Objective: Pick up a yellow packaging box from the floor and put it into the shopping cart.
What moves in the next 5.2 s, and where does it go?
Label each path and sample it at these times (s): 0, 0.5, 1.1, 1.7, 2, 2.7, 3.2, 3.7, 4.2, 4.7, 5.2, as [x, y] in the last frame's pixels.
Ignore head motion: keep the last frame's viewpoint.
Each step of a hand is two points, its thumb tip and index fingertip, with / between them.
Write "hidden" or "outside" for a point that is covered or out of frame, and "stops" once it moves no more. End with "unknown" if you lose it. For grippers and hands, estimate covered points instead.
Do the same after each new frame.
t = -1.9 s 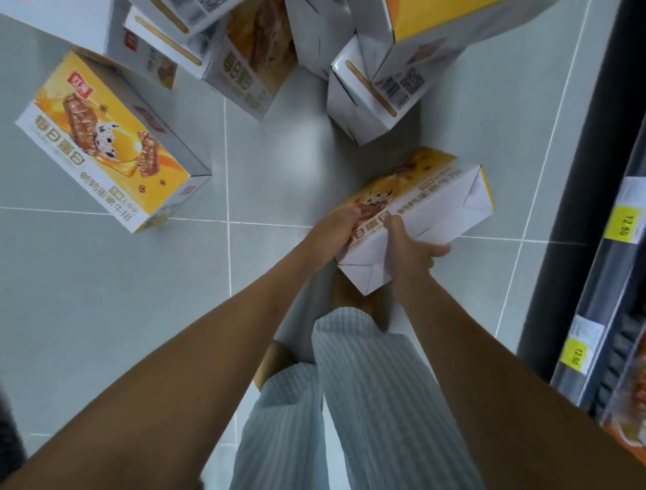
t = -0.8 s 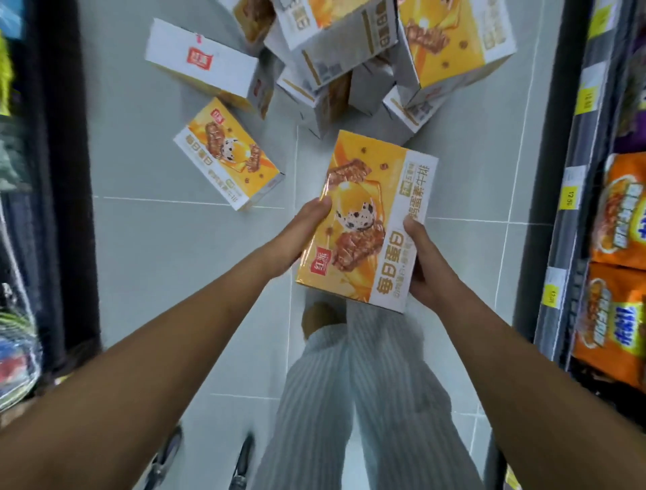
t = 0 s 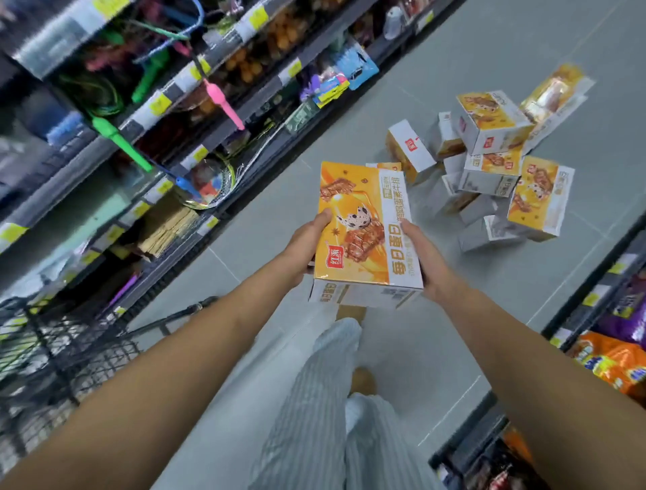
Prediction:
yellow and white snack box: [365, 232] [159, 333] outside outside outside outside outside stops
left hand: [334, 210]/[341, 227] [60, 359]/[118, 347] outside outside outside outside outside outside [210, 329]/[213, 335] [373, 176]/[375, 181] [485, 49]/[472, 72]
right hand: [401, 226]/[385, 233] [167, 323]/[161, 339] outside outside outside outside outside [50, 404]/[31, 418] [276, 347]/[264, 348] [432, 223]/[422, 223] [520, 108]/[516, 103]

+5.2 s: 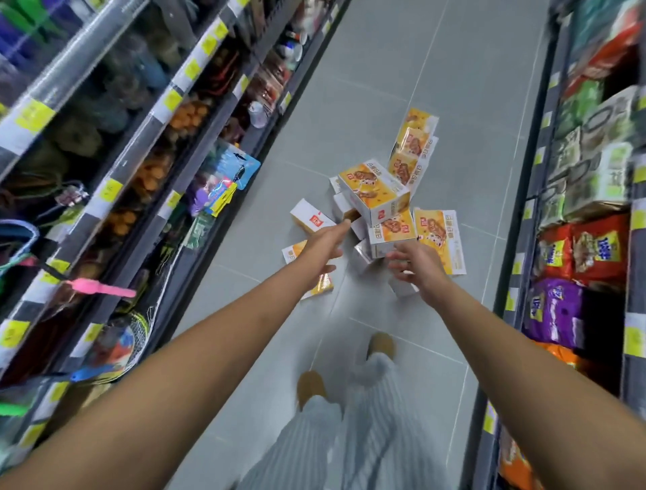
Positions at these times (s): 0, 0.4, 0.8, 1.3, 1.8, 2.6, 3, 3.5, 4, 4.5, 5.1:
yellow and white snack box: [373, 191] [373, 191] [371, 193] [371, 194] [323, 219] outside outside outside outside outside outside
left hand: [350, 221]/[346, 228] [381, 164]/[378, 176] [367, 170]/[362, 185] [364, 180]/[361, 189] [313, 221]/[304, 227] outside outside outside outside outside outside
right hand: [398, 249]/[394, 248] [412, 180]/[407, 181] [395, 172]/[403, 178] [383, 181]/[383, 185] [341, 207]/[340, 211] outside outside outside outside outside outside

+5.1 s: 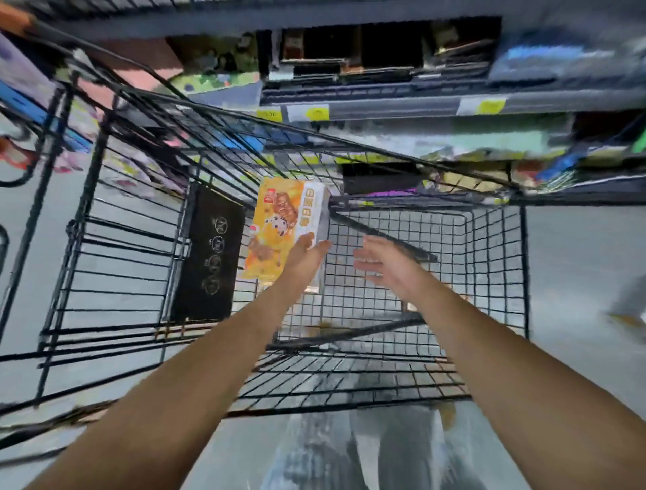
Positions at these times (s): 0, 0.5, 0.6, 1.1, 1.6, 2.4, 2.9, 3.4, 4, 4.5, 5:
left hand: [328, 243]/[315, 236] outside outside outside outside outside outside outside outside outside outside
right hand: [359, 242]/[356, 240] outside outside outside outside outside outside outside outside outside outside

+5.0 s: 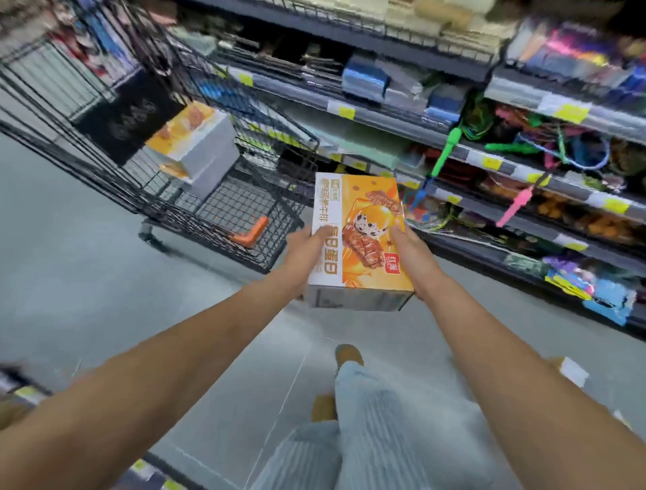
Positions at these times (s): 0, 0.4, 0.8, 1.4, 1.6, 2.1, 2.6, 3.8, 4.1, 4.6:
yellow and white snack box: [358, 238] [229, 165] [159, 128] [165, 111] [175, 110] [182, 118] stops
left hand: [329, 231]/[330, 231] [184, 135]/[194, 162] [103, 111]/[113, 122] [128, 86]/[137, 96] [139, 92]/[143, 99] [145, 116]/[150, 115] [190, 130]/[197, 135] [631, 426]/[612, 425] outside outside
right hand: [390, 221]/[389, 217] [242, 135]/[258, 147] [173, 99]/[197, 128] [162, 87]/[178, 123] [169, 93]/[192, 126] [176, 122]/[188, 130] [211, 150]/[216, 153] [593, 448]/[589, 440] outside outside

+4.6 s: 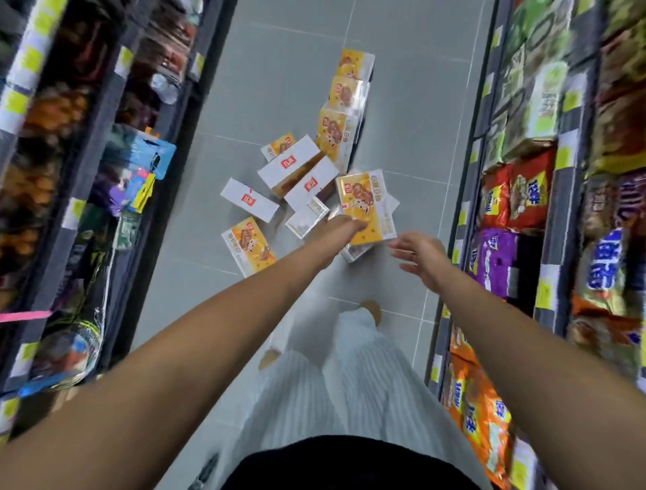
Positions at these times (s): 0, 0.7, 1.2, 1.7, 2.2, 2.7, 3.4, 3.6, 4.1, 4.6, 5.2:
yellow and white snack box: [365, 207] [365, 206] [366, 205] [360, 210] [254, 276] outside outside outside outside outside outside
left hand: [368, 220]/[364, 220] [366, 203]/[339, 206] [355, 200]/[352, 206] [338, 206]/[326, 205] [212, 292]/[216, 281] outside outside outside outside outside outside
right hand: [400, 236]/[394, 237] [383, 206]/[392, 204] [377, 203]/[373, 210] [378, 210]/[371, 222] [260, 262]/[274, 273] outside outside outside outside outside outside

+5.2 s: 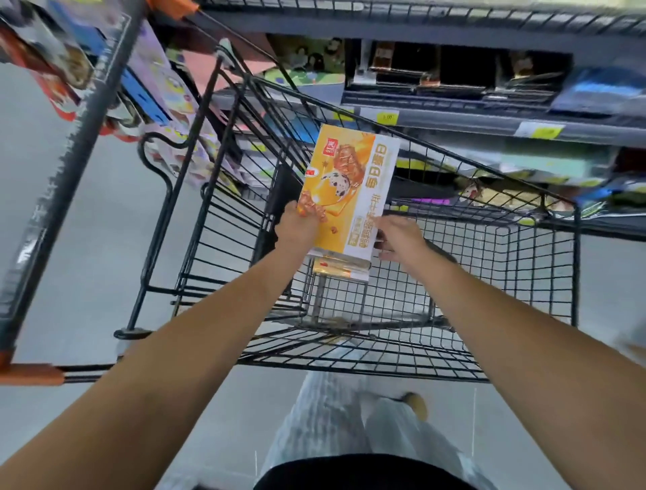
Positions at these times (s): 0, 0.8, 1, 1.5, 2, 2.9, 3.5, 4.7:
yellow and white snack box: [347, 192] [383, 248] [383, 248] hidden hidden hidden hidden hidden
left hand: [319, 207]/[310, 208] outside outside outside outside outside outside outside
right hand: [373, 220]/[371, 223] outside outside outside outside outside outside outside

